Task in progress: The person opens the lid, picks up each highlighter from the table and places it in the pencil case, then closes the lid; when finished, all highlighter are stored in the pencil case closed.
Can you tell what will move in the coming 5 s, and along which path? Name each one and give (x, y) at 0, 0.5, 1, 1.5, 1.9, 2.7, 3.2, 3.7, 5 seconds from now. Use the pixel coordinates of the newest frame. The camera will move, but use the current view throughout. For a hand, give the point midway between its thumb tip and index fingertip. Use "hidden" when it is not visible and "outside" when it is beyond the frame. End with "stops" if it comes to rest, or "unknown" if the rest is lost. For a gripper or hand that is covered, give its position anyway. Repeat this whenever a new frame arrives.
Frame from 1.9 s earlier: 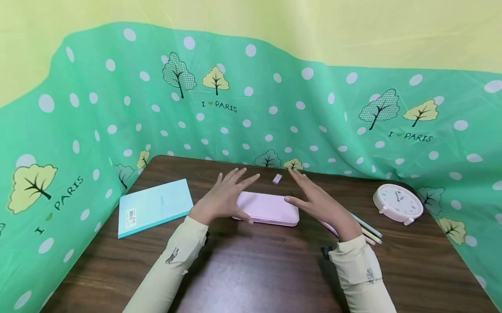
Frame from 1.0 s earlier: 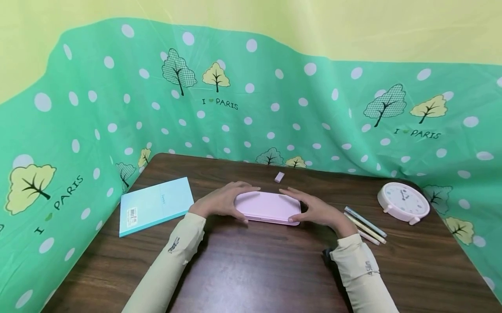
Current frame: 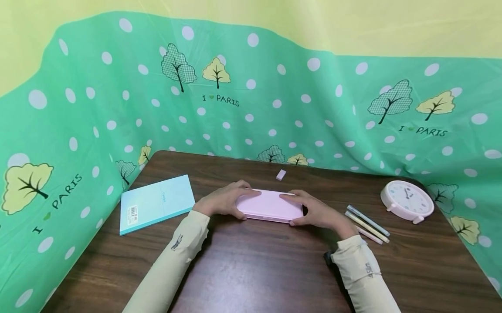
right hand: (293, 210) (293, 209) (291, 209) (292, 209) (293, 209) (299, 205) (302, 200) (304, 199) (311, 187)

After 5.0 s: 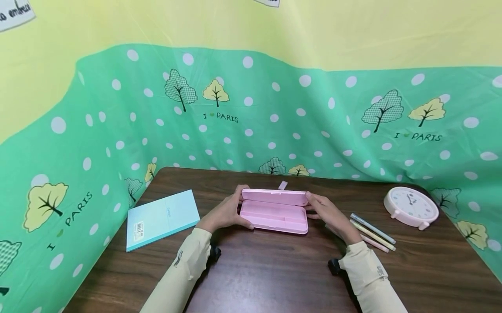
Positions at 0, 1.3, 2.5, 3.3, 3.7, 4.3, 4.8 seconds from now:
right hand: (312, 195) (314, 192) (318, 185) (381, 217) (398, 231) (398, 235) (396, 235)

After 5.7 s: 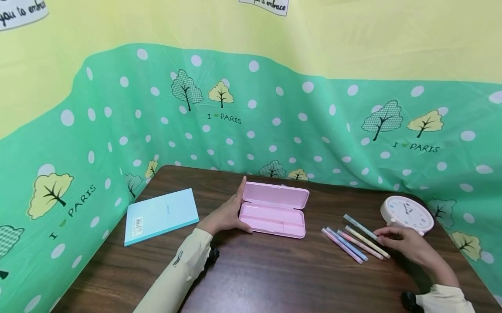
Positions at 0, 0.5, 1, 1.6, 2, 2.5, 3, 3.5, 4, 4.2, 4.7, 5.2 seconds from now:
pale teal highlighter: (364, 230) (339, 220) (314, 220) (282, 214) (270, 216) (264, 215) stops
right hand: (386, 237) (360, 227) (329, 223) (298, 216) (286, 218) (280, 217) (278, 218) (285, 213) (306, 211) (326, 217) (372, 227) (397, 241)

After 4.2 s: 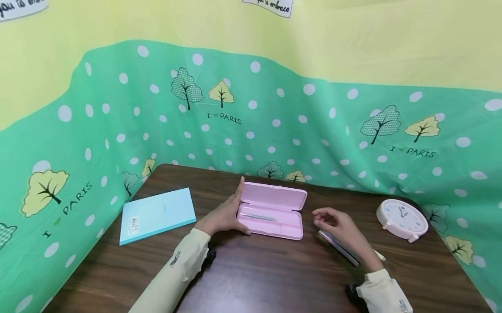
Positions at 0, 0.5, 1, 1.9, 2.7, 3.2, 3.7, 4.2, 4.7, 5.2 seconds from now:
pale yellow highlighter: (367, 246) (367, 246) (367, 246) (364, 244) (363, 243) (367, 241) (346, 229) (319, 221) (294, 216) (270, 213)
right hand: (323, 218) (368, 230) (393, 244) (390, 253) (389, 253) (393, 253) (370, 239) (339, 227) (312, 220) (293, 217)

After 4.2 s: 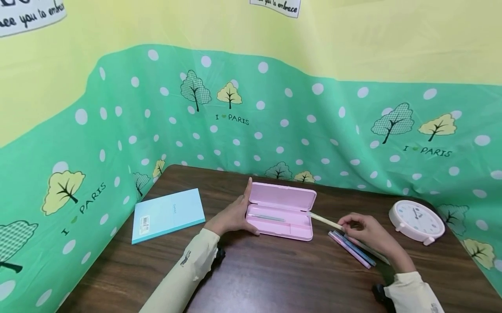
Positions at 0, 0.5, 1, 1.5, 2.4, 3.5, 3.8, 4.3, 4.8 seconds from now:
pale yellow highlighter: (329, 223) (303, 217) (279, 214) (273, 212) (267, 214) stops
right hand: (349, 228) (321, 221) (302, 218) (295, 217) (288, 217) (289, 212) (291, 212) (297, 213) (329, 223)

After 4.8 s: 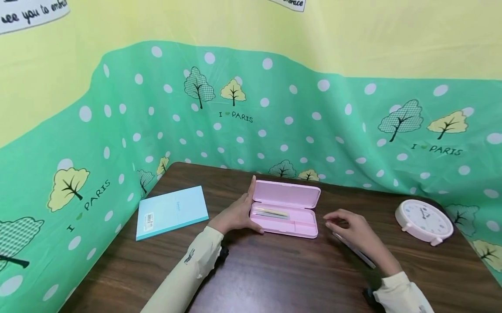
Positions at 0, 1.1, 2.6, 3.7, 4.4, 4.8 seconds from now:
peach highlighter: hidden (373, 249) (350, 224) (290, 210) (276, 210) (272, 210)
right hand: (334, 222) (404, 256) (374, 233) (308, 213) (296, 216) (293, 216)

